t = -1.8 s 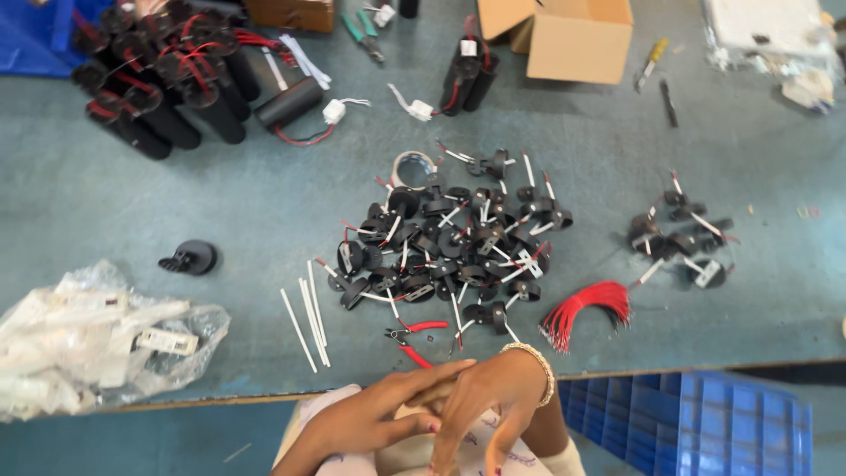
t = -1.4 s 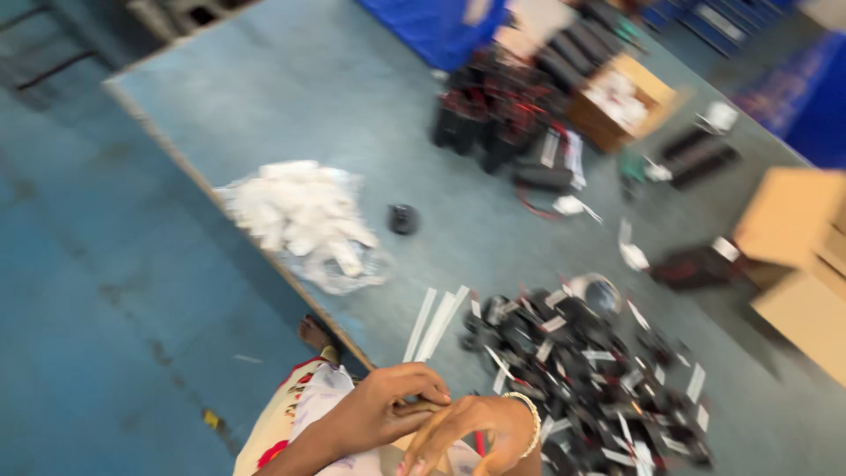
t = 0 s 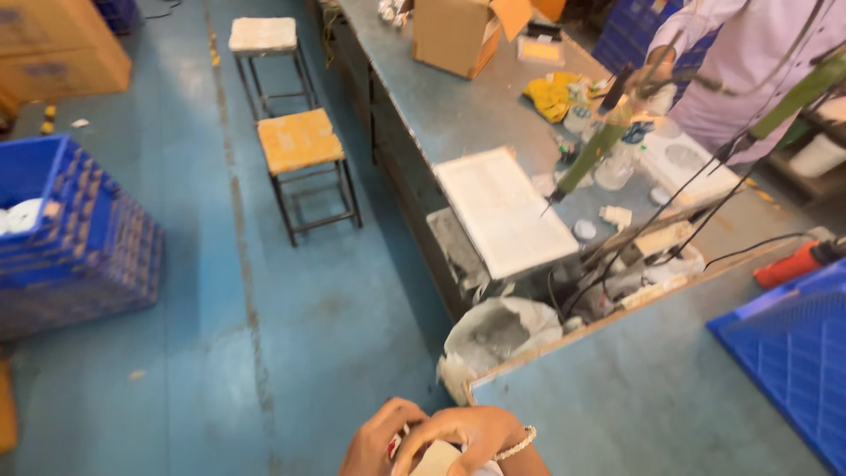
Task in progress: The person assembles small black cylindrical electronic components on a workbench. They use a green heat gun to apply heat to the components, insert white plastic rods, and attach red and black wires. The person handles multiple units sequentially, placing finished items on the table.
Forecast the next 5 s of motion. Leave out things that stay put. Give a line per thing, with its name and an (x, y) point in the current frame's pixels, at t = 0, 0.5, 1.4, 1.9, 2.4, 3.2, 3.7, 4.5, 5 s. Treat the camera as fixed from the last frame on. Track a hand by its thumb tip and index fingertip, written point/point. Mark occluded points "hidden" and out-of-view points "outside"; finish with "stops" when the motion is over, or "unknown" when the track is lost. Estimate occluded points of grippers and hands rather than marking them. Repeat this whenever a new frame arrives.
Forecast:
black round base with metal bracket: hidden (464, 57) (538, 92) (522, 59) (530, 184) outside outside outside outside
left hand: (424, 440)/(421, 422) (380, 209)/(393, 195) (551, 102)/(547, 100) (542, 71)/(541, 76) (504, 232)/(508, 242) outside outside outside outside
right hand: outside/(408, 472) (373, 210)/(371, 212) unknown

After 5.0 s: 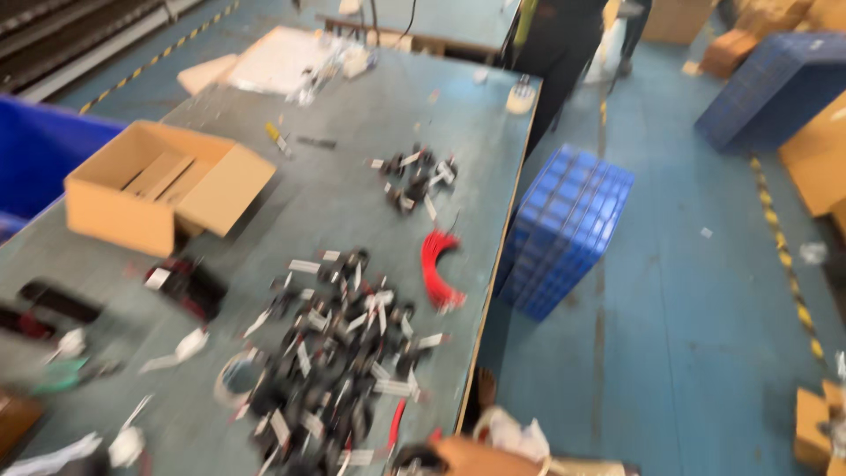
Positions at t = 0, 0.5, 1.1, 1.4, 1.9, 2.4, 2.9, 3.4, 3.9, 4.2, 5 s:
black round base with metal bracket: (418, 461) (494, 271) (480, 153) (481, 127) (475, 110) (478, 104) (481, 101) (481, 99) (481, 99) (479, 104) (472, 109)
green hanging electric screwdriver: (525, 19) (525, 19) (525, 19) (525, 19) outside (499, 30) (491, 57) (492, 56) stops
left hand: (412, 434)/(400, 418) (470, 259)/(459, 252) (482, 159)/(473, 157) (484, 126)/(476, 123) (482, 109)/(471, 106) (487, 103)/(475, 102) (489, 100)/(477, 98) (490, 97)/(478, 97) (490, 97)/(478, 97) (488, 103)/(474, 101) (481, 110)/(466, 104)
right hand: (424, 471)/(413, 447) (502, 253)/(491, 251) (493, 150)/(487, 153) (514, 54)/(507, 55) outside outside/(488, 3) (502, 12)/(482, 31) stops

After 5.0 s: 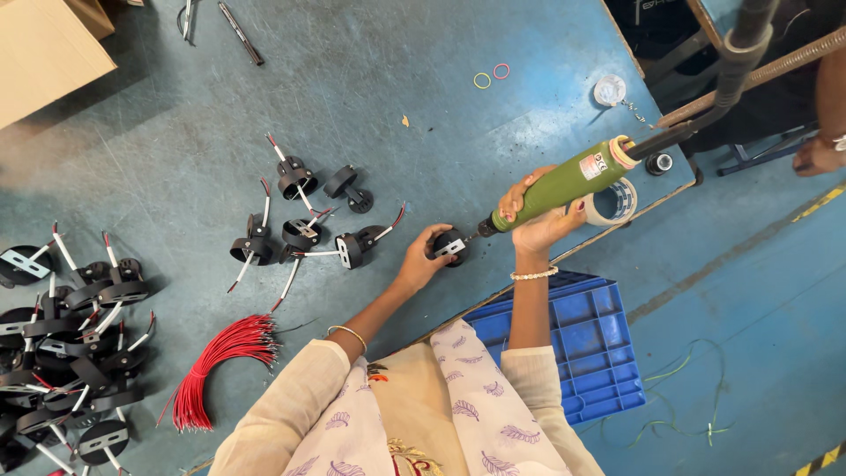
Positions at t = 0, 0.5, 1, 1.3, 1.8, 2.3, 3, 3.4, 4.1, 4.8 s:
black round base with metal bracket: (447, 246) (445, 247) (453, 234) (452, 238) (450, 244) (451, 244) (450, 243) (450, 244) (448, 243) (340, 320)
green hanging electric screwdriver: (560, 185) (553, 181) (593, 176) (575, 188) (522, 182) (504, 179) (503, 181) (503, 181) (501, 182) hidden
left hand: (454, 260)/(449, 229) (451, 260)/(448, 231) (451, 247)/(452, 217) (447, 254)/(464, 227) (450, 259)/(455, 209) (451, 259)/(453, 211) (450, 257)/(454, 211) (450, 256)/(454, 214) (449, 254)/(453, 211) (340, 330)/(308, 287)
right hand: (589, 201)/(534, 182) (583, 196)/(525, 179) (605, 202)/(563, 161) (592, 206)/(544, 179) (546, 196)/(496, 181) (525, 189)/(478, 180) (524, 188)/(480, 178) stops

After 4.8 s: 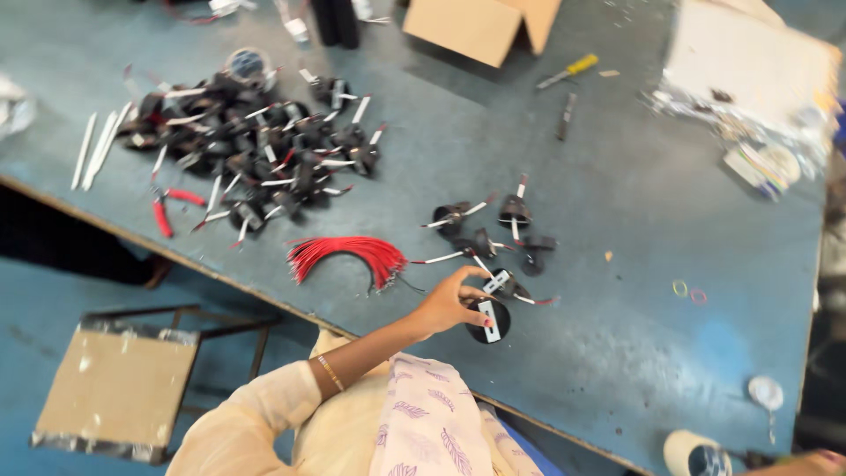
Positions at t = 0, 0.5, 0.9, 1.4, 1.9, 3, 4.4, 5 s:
black round base with metal bracket: (488, 321) (404, 309) (348, 295) (254, 255) (66, 254) (85, 232) (282, 215) (280, 191)
white plastic tube: hidden hidden hidden hidden hidden (105, 130) (298, 205) (282, 189)
single black wire: (366, 271) (366, 271) (366, 271) (366, 271) (366, 271) (366, 271) hidden (391, 271)
left hand: (486, 326)/(488, 281) (406, 306)/(397, 268) (327, 332)/(358, 266) (236, 278)/(240, 222) (92, 256)/(66, 243) (134, 242)/(55, 209) (290, 241)/(294, 201) (294, 203)/(284, 191)

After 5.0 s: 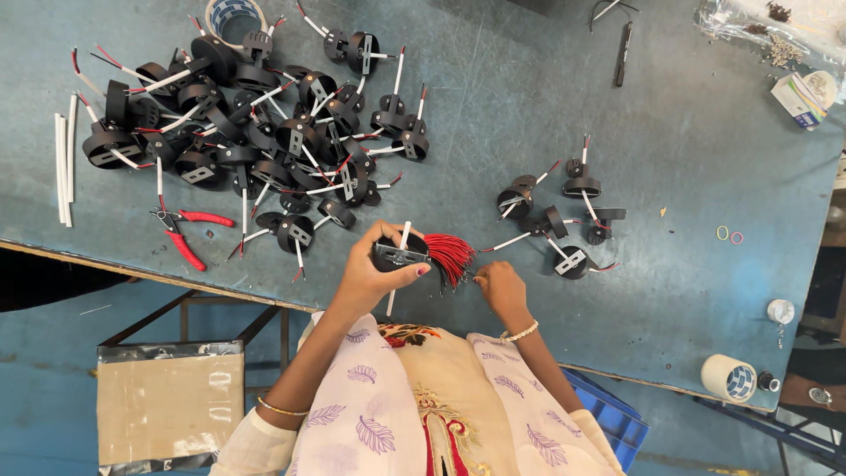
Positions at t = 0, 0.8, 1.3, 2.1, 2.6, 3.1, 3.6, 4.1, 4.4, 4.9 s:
black round base with metal bracket: (399, 254) (381, 247) (388, 248) (387, 245) (383, 245) (384, 246) (384, 247) (383, 244) (403, 265) (420, 285)
white plastic tube: (400, 251) (382, 252) (388, 252) (386, 251) (382, 249) (383, 251) (384, 251) (382, 248) (410, 252) (433, 275)
bundle of red wires: (443, 251) (443, 251) (443, 251) (470, 250) (487, 242) (469, 231) stops
single black wire: (465, 275) (519, 264) (430, 229) (464, 227) (485, 204) (613, 179) (515, 222) (449, 250) (505, 233) (547, 197)
single red wire: hidden hidden hidden (485, 251) (507, 243) (472, 170) (453, 205) (462, 194) (525, 159) (549, 147)
left hand: (424, 271)/(402, 252) (406, 258)/(381, 242) (414, 261)/(389, 246) (413, 260)/(388, 245) (409, 258)/(384, 244) (409, 257)/(385, 243) (409, 257)/(386, 245) (408, 257)/(385, 243) (426, 292)/(401, 260) (443, 315)/(419, 278)
right hand: (475, 280)/(480, 276) (532, 274)/(537, 269) (467, 256)/(465, 249) (502, 252)/(504, 248) (540, 242)/(542, 235) (531, 214)/(523, 211) (456, 250)/(455, 254) (452, 245)/(448, 244) (496, 237)/(489, 233) (499, 254)/(490, 248)

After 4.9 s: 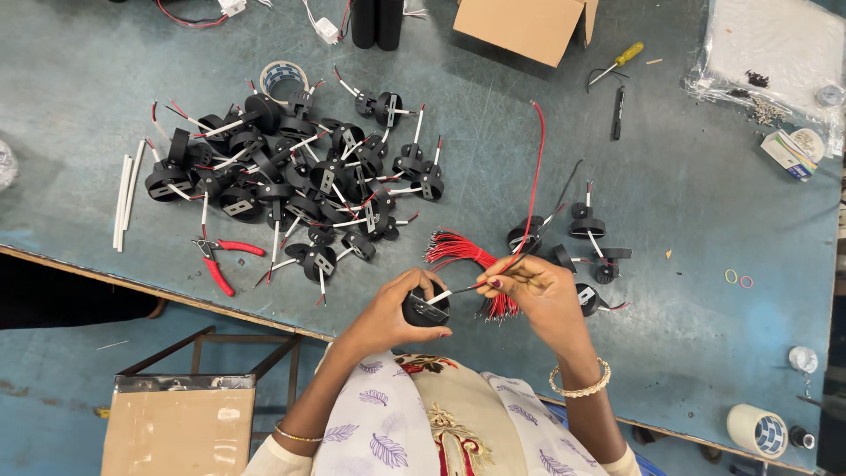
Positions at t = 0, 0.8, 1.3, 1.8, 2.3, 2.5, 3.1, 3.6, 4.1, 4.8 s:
single black wire: (538, 229) (530, 229) (502, 229) (510, 235) (504, 233) (501, 230) (496, 235) (512, 243) (497, 248) (473, 255)
single red wire: (537, 185) (509, 191) (488, 193) (484, 194) (486, 200) (475, 200) (480, 189) (492, 223) (524, 316) (523, 296)
right hand: (497, 278)/(489, 273) (489, 281)/(482, 276) (474, 290)/(464, 284) (476, 288)/(466, 284) (469, 291)/(463, 285) (463, 295)/(456, 290) (465, 284)/(448, 276) (471, 280)/(461, 273) (480, 277)/(472, 272) (497, 302)/(492, 291)

